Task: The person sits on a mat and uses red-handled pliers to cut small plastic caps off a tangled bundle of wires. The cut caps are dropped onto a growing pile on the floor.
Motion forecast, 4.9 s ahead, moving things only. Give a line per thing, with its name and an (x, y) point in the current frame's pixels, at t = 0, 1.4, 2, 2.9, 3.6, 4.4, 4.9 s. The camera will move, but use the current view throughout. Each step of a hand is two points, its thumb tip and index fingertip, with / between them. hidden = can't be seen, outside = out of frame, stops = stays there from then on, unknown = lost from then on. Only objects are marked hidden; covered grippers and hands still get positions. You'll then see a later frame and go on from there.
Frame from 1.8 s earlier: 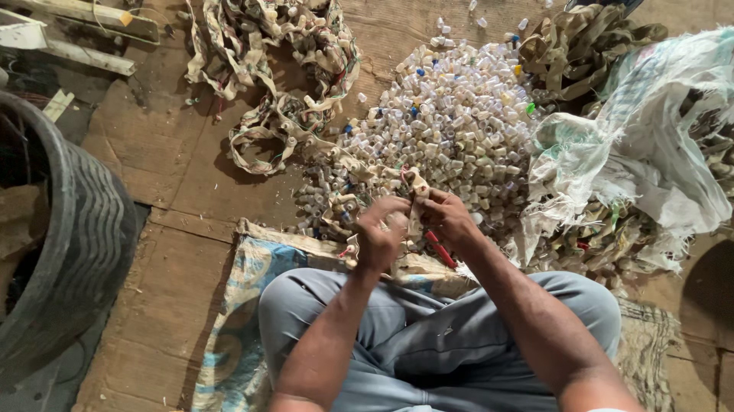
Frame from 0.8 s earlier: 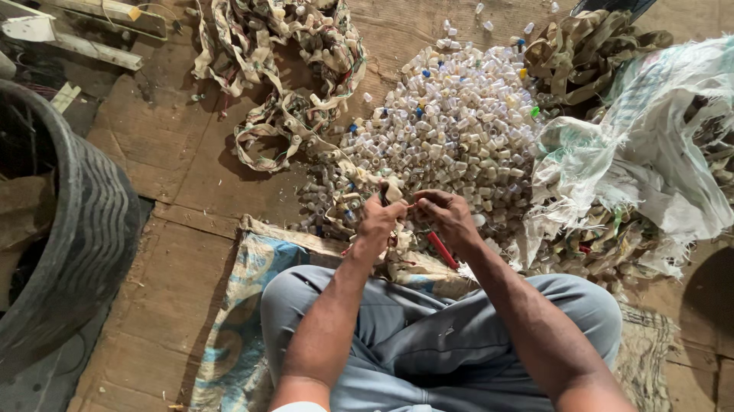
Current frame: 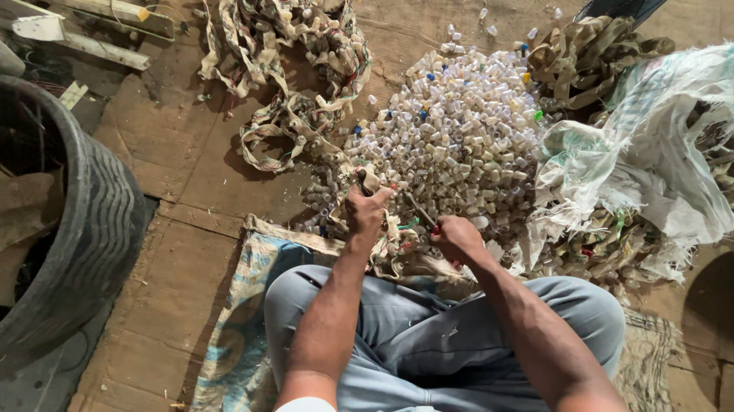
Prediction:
red-handled pliers: (431, 225) (416, 225) (419, 227) (441, 216) (437, 242) stops
tangled beige wire bundle: (389, 217) (383, 220) (387, 221) (386, 221) (398, 221) stops
left hand: (388, 191)/(380, 190) (380, 198)/(371, 190) (387, 192)/(362, 187) (379, 198)/(381, 186) (398, 183)/(408, 197) (417, 202)/(417, 203) (407, 198)/(399, 201)
right hand: (433, 236)/(438, 233) (426, 247)/(424, 243) (419, 247)/(424, 245) (430, 220)/(436, 231) (429, 214)/(433, 207) (432, 197)/(427, 199) (441, 195)/(435, 200)

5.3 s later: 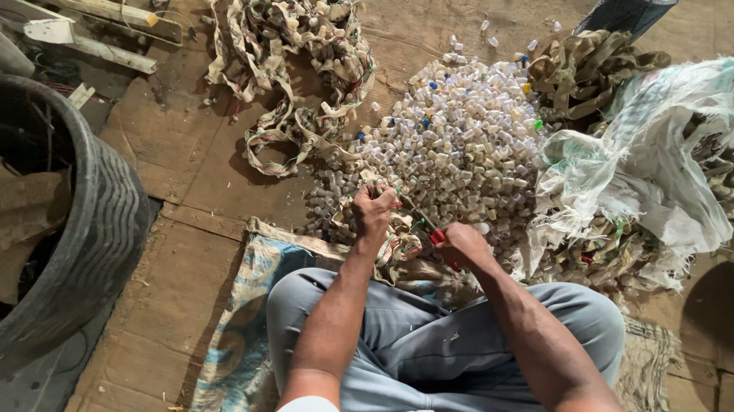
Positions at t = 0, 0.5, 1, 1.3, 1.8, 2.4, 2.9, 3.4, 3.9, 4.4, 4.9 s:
red-handled pliers: (430, 229) (443, 194) (413, 224) (414, 223) (420, 224) (445, 204) (435, 213) (428, 229) stops
tangled beige wire bundle: (395, 223) (390, 222) (385, 223) (389, 222) (391, 223) (385, 221) (383, 223) (374, 221) (374, 222) (373, 225) (377, 227)
white woven sack: (645, 161) (645, 161) (645, 161) (645, 161) (645, 161) (645, 161) (645, 161) (645, 161) (650, 154) (652, 152) outside
left hand: (393, 189)/(386, 193) (386, 185)/(379, 187) (374, 185)/(370, 181) (379, 188)/(375, 185) (384, 186)/(382, 183) (367, 183)/(361, 179) (371, 185)/(367, 182) (364, 182)/(358, 180) (365, 191)/(362, 189) stops
right hand: (437, 244)/(446, 241) (442, 215)/(445, 224) (412, 242)/(414, 251) (416, 241)/(414, 248) (414, 238)/(423, 239) (435, 215)/(438, 229) (430, 224)/(435, 235) (470, 254)/(473, 249) (550, 199)/(592, 147) (609, 142)/(585, 151) outside

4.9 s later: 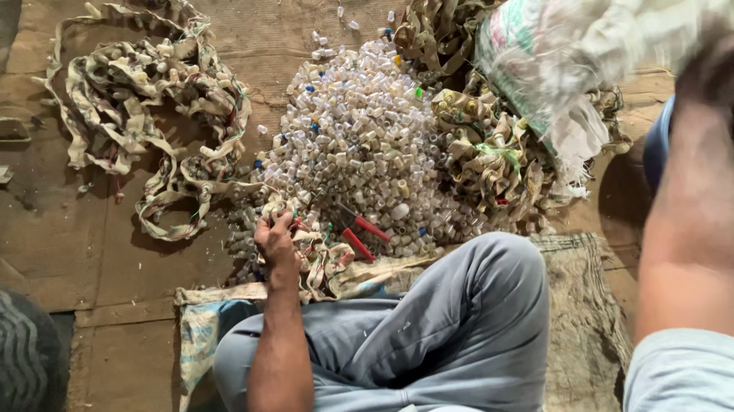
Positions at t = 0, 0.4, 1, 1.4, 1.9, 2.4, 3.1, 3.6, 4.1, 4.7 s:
red-handled pliers: (357, 229) (357, 229) (357, 229) (357, 229) (357, 229) (357, 229) (357, 229) (346, 226) (335, 210) (332, 229)
tangled beige wire bundle: (307, 243) (301, 245) (317, 225) (324, 209) (327, 215) (310, 222) (310, 229) (313, 231) (306, 231) (287, 234)
white woven sack: (573, 63) (567, 63) (494, 92) stops
left hand: (287, 214)/(283, 212) (278, 214)/(275, 214) (292, 196)/(305, 197) (337, 218)/(335, 217) (323, 213)/(320, 208) (307, 210)/(305, 194) (305, 208)/(292, 198) (303, 205)/(280, 196) (292, 209)/(270, 200) (262, 210)/(244, 197)
right hand: outside (587, 107)/(591, 108) (458, 187)/(453, 177) (313, 183)/(309, 182) (336, 188)/(330, 174) (324, 200)/(317, 201) (313, 195)/(309, 198) (353, 233)/(365, 216) (345, 221)/(349, 222) (344, 239)/(347, 238)

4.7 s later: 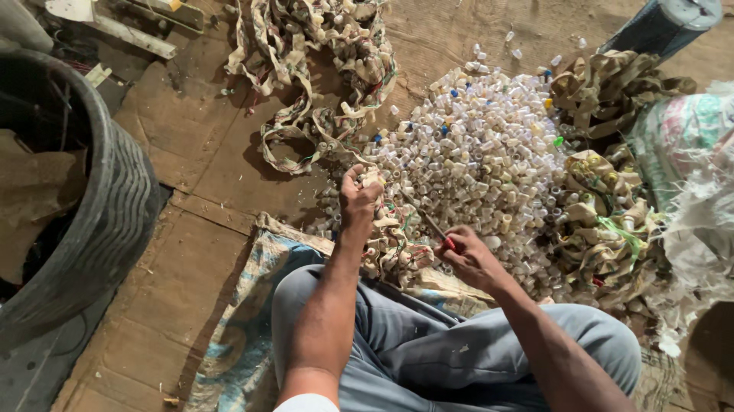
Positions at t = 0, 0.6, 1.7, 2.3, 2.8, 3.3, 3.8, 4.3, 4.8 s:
red-handled pliers: (440, 235) (425, 228) (423, 225) (431, 221) (428, 227) (425, 228) (422, 228) (450, 219) (456, 230)
left hand: (379, 186)/(363, 166) (384, 187)/(366, 165) (388, 188)/(369, 165) (382, 188)/(368, 165) (384, 198)/(370, 168) (385, 202)/(369, 172) (384, 194)/(373, 168) (384, 190)/(386, 177) (383, 186)/(386, 181)
right hand: (439, 249)/(440, 249) (435, 252)/(435, 252) (428, 244)/(423, 244) (437, 243)/(438, 239) (435, 246)/(438, 236) (436, 248)/(435, 233) (424, 242)/(426, 251) (449, 230)/(450, 230) (450, 233)/(456, 247)

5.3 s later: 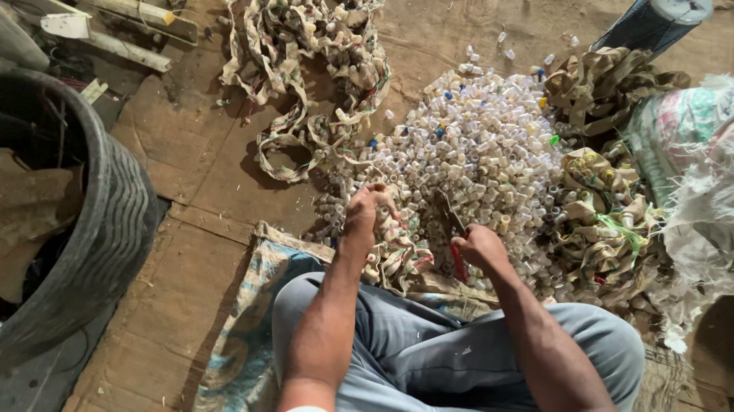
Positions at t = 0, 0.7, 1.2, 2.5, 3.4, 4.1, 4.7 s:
red-handled pliers: (454, 231) (457, 252) (460, 271) (454, 235) (424, 230) (425, 229) (442, 229)
tangled beige wire bundle: (391, 227) (405, 232) (409, 236) (398, 230) stops
left hand: (384, 198)/(388, 186) (417, 211)/(403, 187) (421, 218)/(419, 206) (396, 196)/(395, 200) (394, 196)/(391, 201) (395, 201)/(394, 206) (393, 193)/(395, 195)
right hand: (452, 241)/(466, 242) (425, 216)/(419, 213) (434, 210)/(427, 216) (449, 243)/(456, 245) (429, 254)/(432, 249) (435, 252)/(433, 235) (433, 228)/(431, 245)

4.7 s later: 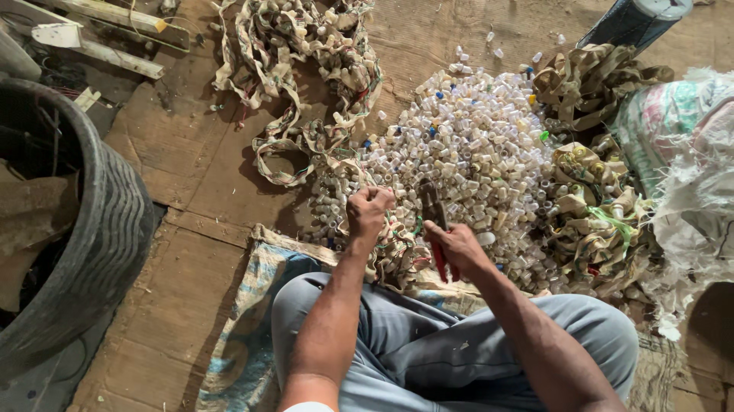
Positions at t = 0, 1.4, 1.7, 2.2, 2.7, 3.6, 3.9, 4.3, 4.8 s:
red-handled pliers: (437, 225) hidden (454, 260) (454, 260) (439, 245) (417, 230) (419, 228) stops
left hand: (388, 191)/(390, 194) (410, 215)/(420, 201) (417, 211)/(414, 210) (404, 203)/(398, 206) (388, 200)/(377, 202) (388, 193)/(380, 202) (388, 196)/(380, 204) (387, 199)/(381, 204) (390, 192)/(383, 197)
right hand: (428, 225)/(427, 242) (426, 213)/(421, 217) (432, 208)/(427, 217) (437, 225)/(441, 222) (443, 264)/(454, 260) (420, 251)/(430, 251) (421, 250)/(433, 249) (423, 254)/(432, 251) (422, 246)/(420, 245)

